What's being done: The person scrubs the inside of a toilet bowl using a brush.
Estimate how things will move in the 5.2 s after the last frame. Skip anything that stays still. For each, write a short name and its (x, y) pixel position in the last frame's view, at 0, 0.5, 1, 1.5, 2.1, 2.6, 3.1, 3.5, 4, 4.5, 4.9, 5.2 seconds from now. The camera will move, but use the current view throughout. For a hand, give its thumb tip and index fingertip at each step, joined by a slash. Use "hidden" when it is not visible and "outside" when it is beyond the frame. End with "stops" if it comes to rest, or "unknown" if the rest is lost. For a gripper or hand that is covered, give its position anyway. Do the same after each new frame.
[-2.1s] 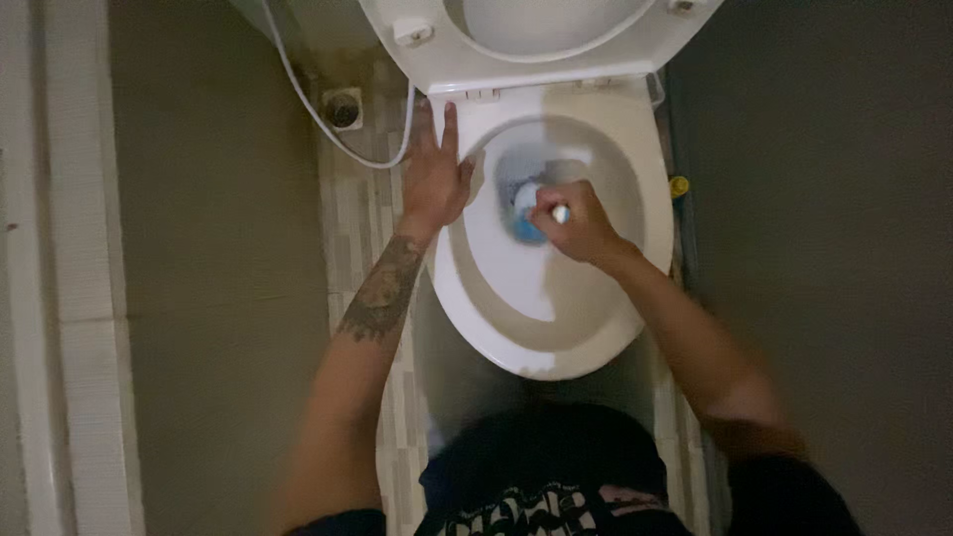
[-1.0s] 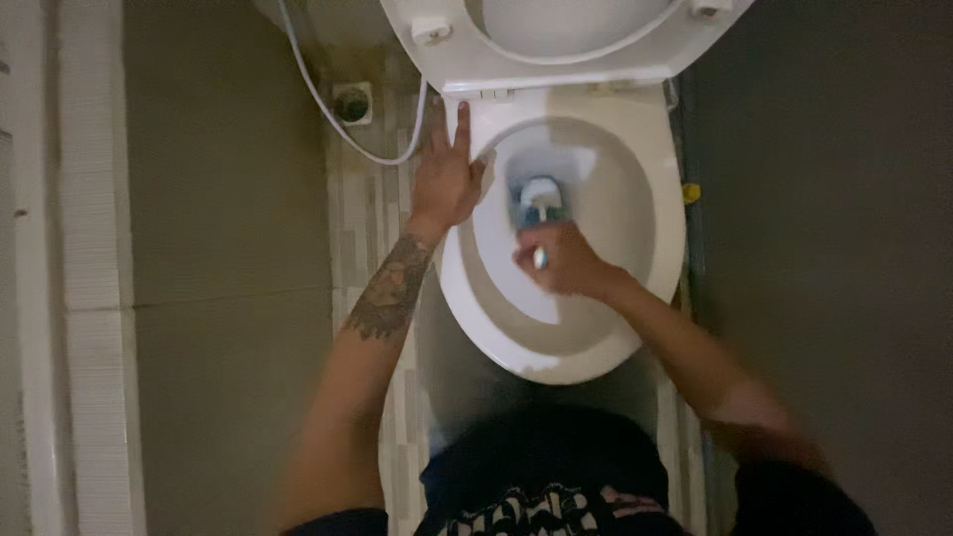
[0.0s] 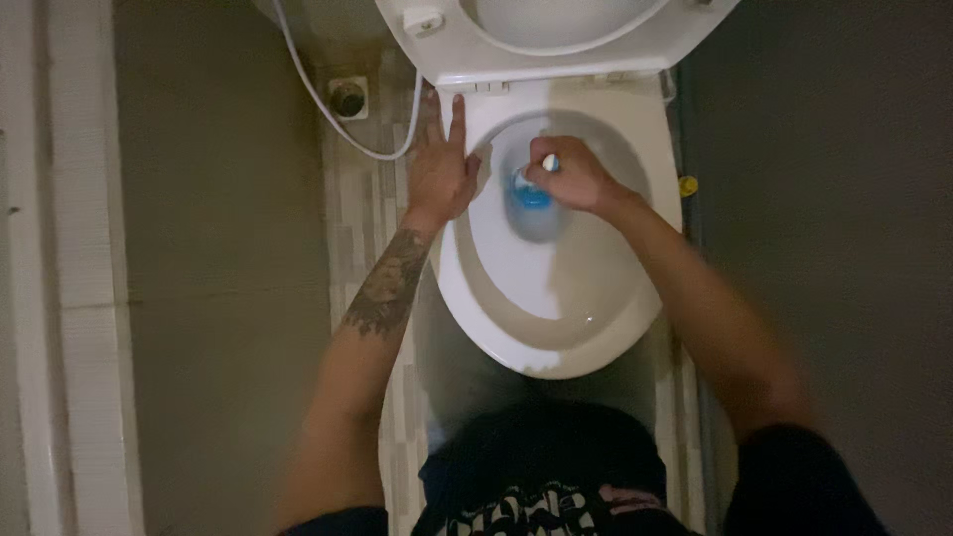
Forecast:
white and blue toilet brush: (536, 182) (544, 170) (546, 166) (542, 168) (544, 166) (543, 171) (541, 175) (540, 182) (543, 181) (556, 205) (567, 248) (552, 223)
right hand: (529, 174)/(538, 174) (540, 148)/(551, 154) (541, 143)/(556, 149) (534, 142)/(549, 148) (536, 140)/(551, 144) (537, 150)/(548, 150) (538, 154)/(548, 151) (537, 164)/(550, 162) (543, 155)/(554, 156) (570, 215)/(570, 217) (592, 300)/(590, 301) (560, 259)/(560, 255)

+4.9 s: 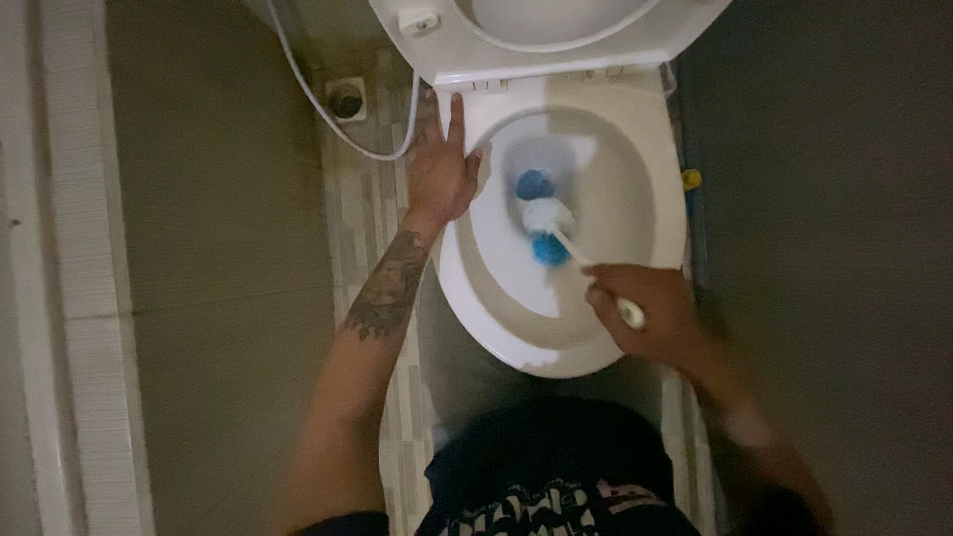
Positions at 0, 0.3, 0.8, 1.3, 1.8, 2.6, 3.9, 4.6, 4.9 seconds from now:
white and blue toilet brush: (570, 246) (555, 220) (564, 234) (559, 229) (612, 213) (538, 218) (566, 193) (525, 273) (534, 227)
right hand: (596, 298)/(594, 299) (563, 257)/(563, 253) (566, 310)/(572, 304) (562, 284)/(564, 280) (610, 323)/(605, 307) (577, 293)/(584, 251) (614, 254)/(606, 221) (562, 341)/(556, 305) (557, 315)/(563, 270)

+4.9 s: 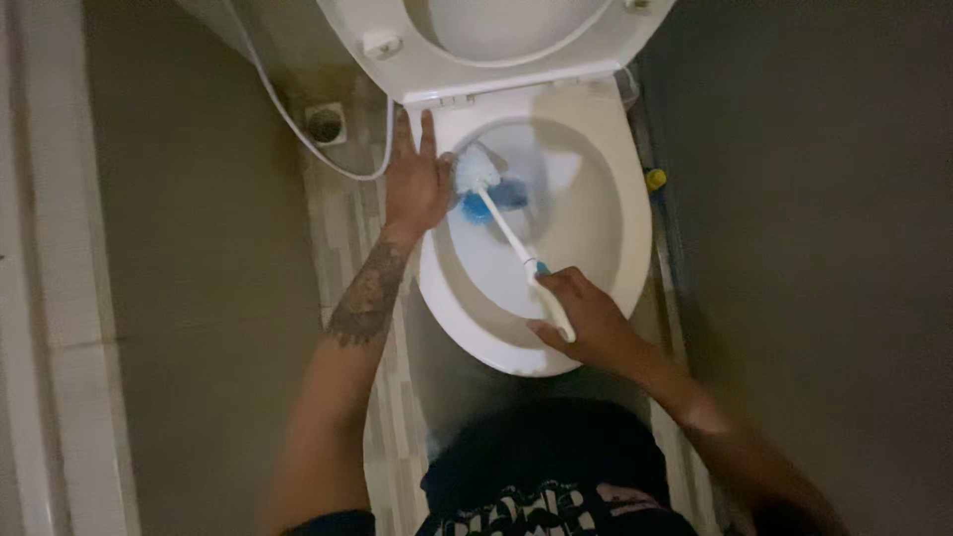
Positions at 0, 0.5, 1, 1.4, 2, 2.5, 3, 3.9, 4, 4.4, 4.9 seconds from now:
white and blue toilet brush: (511, 237) (581, 242) (505, 242) (512, 275) (506, 203) (523, 207) (527, 190) (518, 195) (521, 183) stops
right hand: (539, 321)/(541, 277) (580, 311)/(580, 282) (527, 313)/(514, 283) (537, 357)/(529, 322) (513, 264)/(506, 234) (527, 255)/(524, 230) (550, 241)/(546, 217) (527, 207)/(525, 193) (538, 198)/(535, 177) (530, 187)/(532, 175) (526, 176)/(537, 168)

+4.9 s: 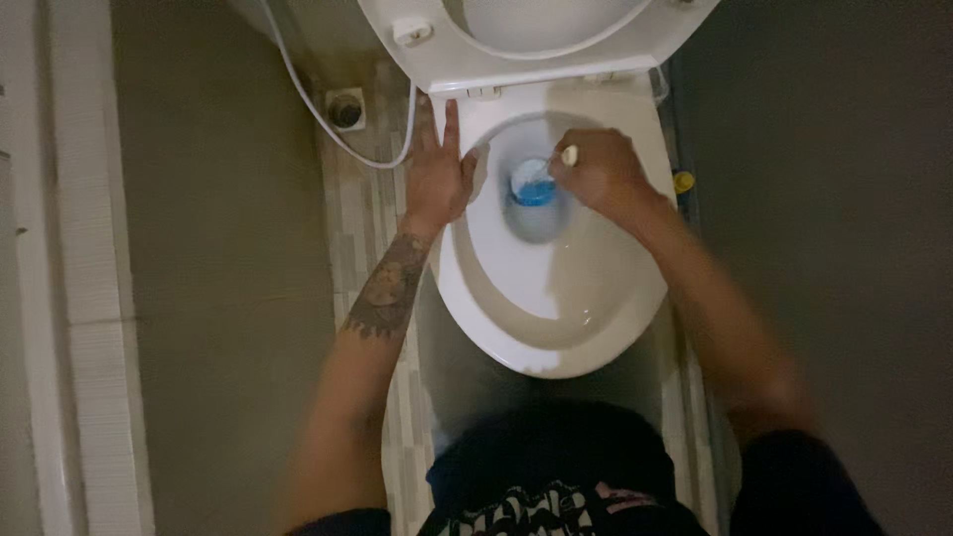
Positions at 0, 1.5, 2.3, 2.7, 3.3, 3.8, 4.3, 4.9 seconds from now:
white and blue toilet brush: (542, 176) (547, 200) (555, 229) (547, 216) (555, 237) (545, 192) (544, 208) (548, 222)
right hand: (550, 170)/(562, 162) (559, 209)/(564, 204) (572, 281)/(576, 253) (556, 258)/(565, 243) (571, 298)/(579, 271) (556, 195)/(566, 190) (559, 248)/(554, 222) (575, 277)/(567, 248)

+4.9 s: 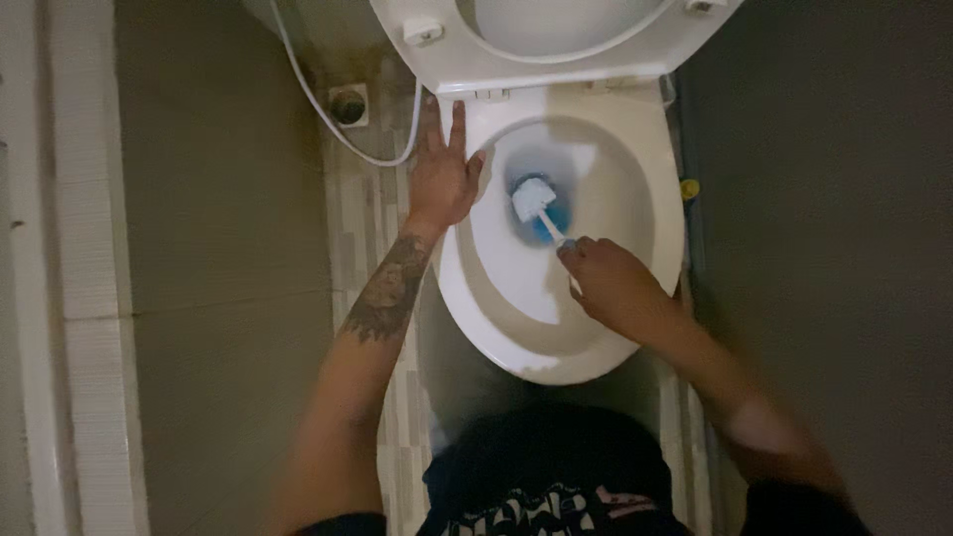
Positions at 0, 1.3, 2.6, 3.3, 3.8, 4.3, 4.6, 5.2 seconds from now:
white and blue toilet brush: (549, 226) (548, 191) (547, 185) (545, 186) (548, 179) (555, 170) (545, 181) (545, 176)
right hand: (576, 282)/(568, 253) (567, 204)/(571, 189) (562, 189)/(567, 175) (547, 184)/(554, 161) (555, 164)/(574, 148) (567, 159)/(582, 134) (555, 173)/(569, 158) (555, 171)/(562, 147)

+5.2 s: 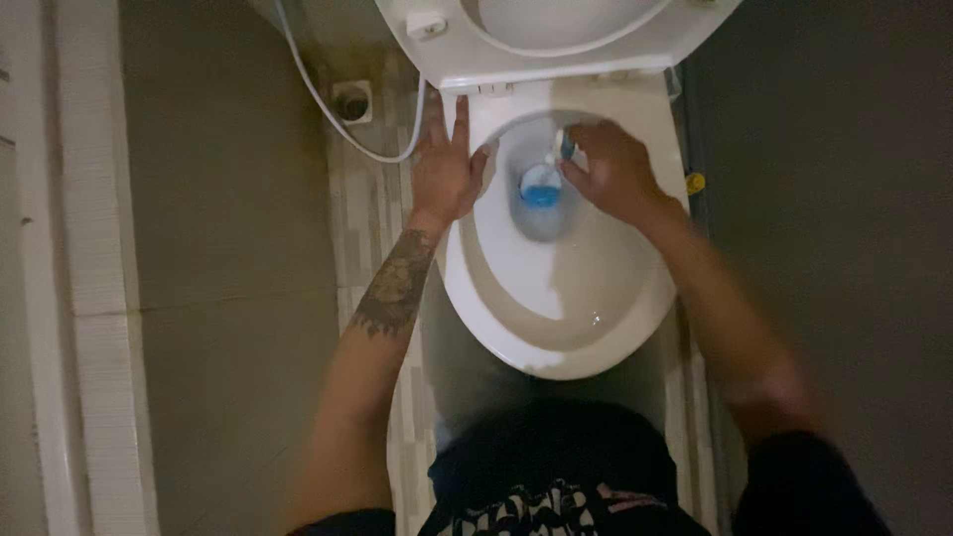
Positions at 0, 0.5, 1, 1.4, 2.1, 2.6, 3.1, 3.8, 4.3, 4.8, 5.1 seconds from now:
white and blue toilet brush: (549, 171) (545, 182) (544, 182) (556, 173) (557, 190) (557, 209) (548, 217) (549, 251) (552, 227) (541, 224) (547, 233)
right hand: (560, 166)/(566, 142) (556, 178)/(561, 156) (555, 178)/(556, 158) (568, 168)/(575, 140) (571, 203)/(576, 177) (570, 246)/(581, 230) (540, 278)/(542, 265) (530, 316)/(540, 314) (524, 292)/(542, 289) (510, 297)/(525, 293) (514, 299)/(525, 298)

